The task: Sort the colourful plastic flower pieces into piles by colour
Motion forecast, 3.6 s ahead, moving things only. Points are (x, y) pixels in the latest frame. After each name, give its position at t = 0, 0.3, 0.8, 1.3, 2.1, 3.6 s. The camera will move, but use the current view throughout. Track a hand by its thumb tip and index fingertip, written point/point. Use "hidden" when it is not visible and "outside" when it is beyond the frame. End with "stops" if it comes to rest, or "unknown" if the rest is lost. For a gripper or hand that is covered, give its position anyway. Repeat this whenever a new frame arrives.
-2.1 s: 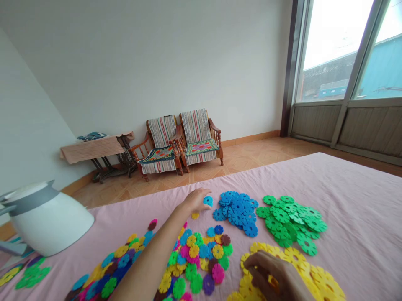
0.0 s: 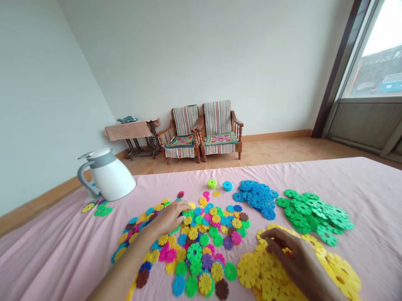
yellow flower piece: (191, 206) (191, 206) (189, 206) (249, 237) hidden hidden
left hand: (184, 218)/(193, 211) (180, 218)/(185, 219) (188, 210)/(190, 205) (248, 237)/(250, 234) (180, 224)/(185, 223) (170, 213)/(173, 208)
right hand: (265, 239)/(259, 240) (263, 239)/(259, 241) (257, 240)/(253, 244) unknown

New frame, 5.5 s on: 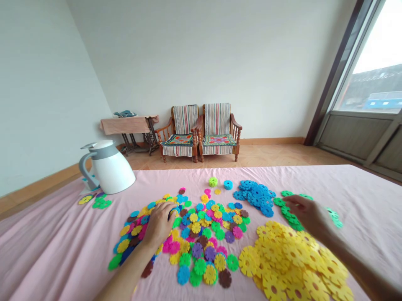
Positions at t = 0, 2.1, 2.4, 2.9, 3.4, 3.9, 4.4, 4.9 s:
large blue flower piece: hidden hidden hidden (232, 223) (231, 220) (242, 230) (242, 230) (242, 226)

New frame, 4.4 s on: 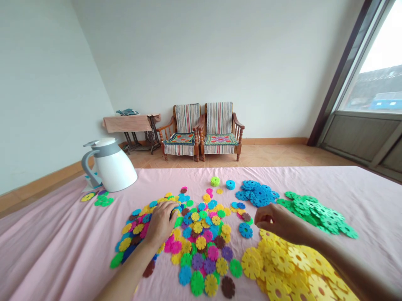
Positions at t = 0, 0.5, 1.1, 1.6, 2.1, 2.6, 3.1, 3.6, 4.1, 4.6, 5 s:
yellow flower piece: hidden hidden hidden hidden hidden hidden hidden hidden (204, 207) (204, 203) (254, 228)
left hand: (177, 210)/(181, 206) (177, 210)/(181, 206) (176, 211)/(181, 206) (176, 211)/(181, 207) (177, 211)/(181, 206) (192, 225)/(196, 211) (208, 237)/(212, 218) (205, 231)/(207, 213) (204, 212)/(205, 209) (204, 206)/(206, 202) (251, 228)/(253, 224)
right hand: (259, 225)/(258, 230) (250, 228)/(245, 225) (251, 206)/(245, 204) (218, 237)/(207, 240) (215, 214)/(205, 216) (239, 225)/(233, 229) (242, 230)/(237, 234) (243, 229)/(237, 235) (243, 230)/(237, 236) (254, 222)/(247, 225) (287, 213)/(281, 211)

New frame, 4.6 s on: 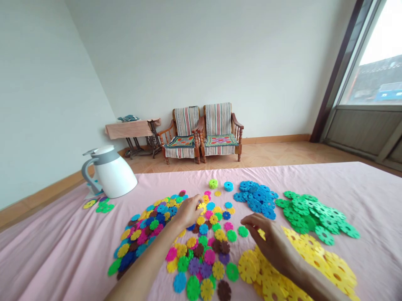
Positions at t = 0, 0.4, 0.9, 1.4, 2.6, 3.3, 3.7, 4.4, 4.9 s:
yellow flower piece: (201, 206) (250, 231) hidden hidden hidden hidden hidden hidden hidden
pile of mixed-colour flower pieces: (177, 240) (177, 240) (174, 240) (173, 240) (171, 237) (169, 233) (166, 235) stops
left hand: (202, 209)/(204, 205) (247, 231)/(250, 226) (217, 273)/(217, 251) (186, 245)/(192, 226) (237, 262)/(239, 238) (218, 226)/(218, 230) (238, 215)/(238, 210) (226, 205)/(227, 195) (217, 211)/(217, 207)
right hand: (249, 224)/(242, 228) (283, 214)/(277, 212) (278, 218)/(272, 215) (277, 220)/(271, 217) (273, 223)/(267, 224) (269, 226)/(262, 228) (267, 229)/(262, 230) stops

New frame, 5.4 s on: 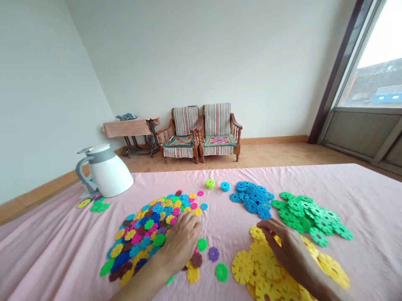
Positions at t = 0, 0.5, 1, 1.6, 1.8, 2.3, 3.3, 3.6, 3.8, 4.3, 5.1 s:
pile of yellow flower pieces: (284, 267) (287, 277) (298, 279) (323, 291) (337, 295) (329, 287) stops
pile of green flower pieces: (310, 215) (310, 215) (310, 215) (310, 215) (310, 215) (310, 215) (305, 214) (302, 213) (302, 213) (295, 209) (303, 206)
left hand: (204, 235)/(204, 243) (208, 262)/(219, 256) outside/(253, 237) outside/(284, 246) outside/(301, 247) outside/(276, 245) (198, 238)/(202, 222) (198, 238)/(202, 223) (199, 238)/(202, 224) (199, 238)/(203, 226) (198, 239)/(202, 228)
right hand: (263, 229)/(257, 231) (269, 221)/(262, 223) (257, 236)/(248, 235) (285, 246)/(291, 259) (295, 246)/(301, 259) (283, 272)/(277, 265) (314, 234)/(323, 235) (319, 225)/(325, 231) (323, 232)/(327, 230) (310, 216)/(307, 213) (291, 215)/(283, 205)

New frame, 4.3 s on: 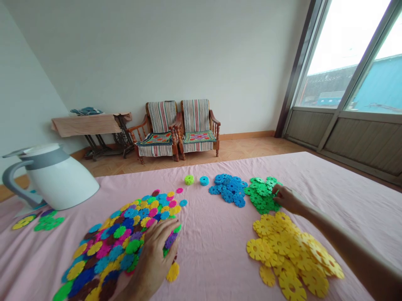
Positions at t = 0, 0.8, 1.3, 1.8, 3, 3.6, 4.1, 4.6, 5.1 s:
pile of mixed-colour flower pieces: (124, 241) (124, 241) (124, 241) (124, 241) (111, 260) (127, 240) (125, 240) (111, 255) (70, 273)
pile of green flower pieces: (264, 194) (270, 190) (270, 190) (276, 191) (273, 194) stops
left hand: (178, 237)/(182, 224) (177, 238)/(181, 226) (177, 239)/(182, 227) (176, 240)/(181, 229) (183, 270)/(189, 256) (136, 241)/(143, 233) (139, 251)/(147, 237) (140, 251)/(148, 245) (138, 279)/(149, 268)
right hand: (275, 198)/(273, 196) (261, 200)/(255, 192) (287, 214)/(281, 218) (246, 188)/(246, 184) (192, 242)/(183, 237) (189, 252)/(178, 247) (190, 256)/(178, 254) (187, 251)/(177, 253) (191, 245)/(186, 244)

